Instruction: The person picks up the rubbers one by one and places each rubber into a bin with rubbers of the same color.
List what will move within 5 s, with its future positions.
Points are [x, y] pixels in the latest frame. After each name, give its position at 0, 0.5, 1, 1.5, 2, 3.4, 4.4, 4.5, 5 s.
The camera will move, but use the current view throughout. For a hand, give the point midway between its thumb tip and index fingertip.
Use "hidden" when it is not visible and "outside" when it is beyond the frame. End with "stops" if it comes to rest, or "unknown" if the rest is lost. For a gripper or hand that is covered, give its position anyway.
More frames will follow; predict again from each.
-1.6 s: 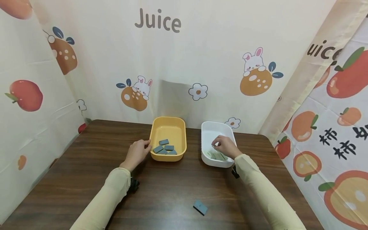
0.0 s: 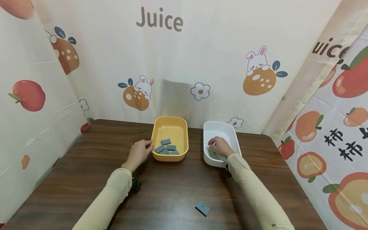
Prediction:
left hand: [152, 143] [152, 144] [152, 143] [152, 144] [152, 144] [159, 143] [199, 184] [201, 190] [205, 212]
right hand: [210, 147] [213, 144] [223, 145] [237, 147] [244, 150] [241, 154] stops

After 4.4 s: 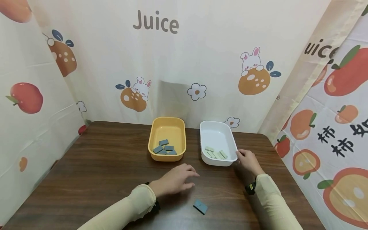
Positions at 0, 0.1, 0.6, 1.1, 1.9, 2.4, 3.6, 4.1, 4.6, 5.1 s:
blue-gray rubber: [201, 206] [201, 206] [201, 207] [202, 208] [194, 182] [188, 164] [174, 144] [174, 142] [176, 143] [176, 144]
left hand: [197, 183] [199, 188] [203, 210] [202, 213] [193, 184] [188, 167] [174, 146] stops

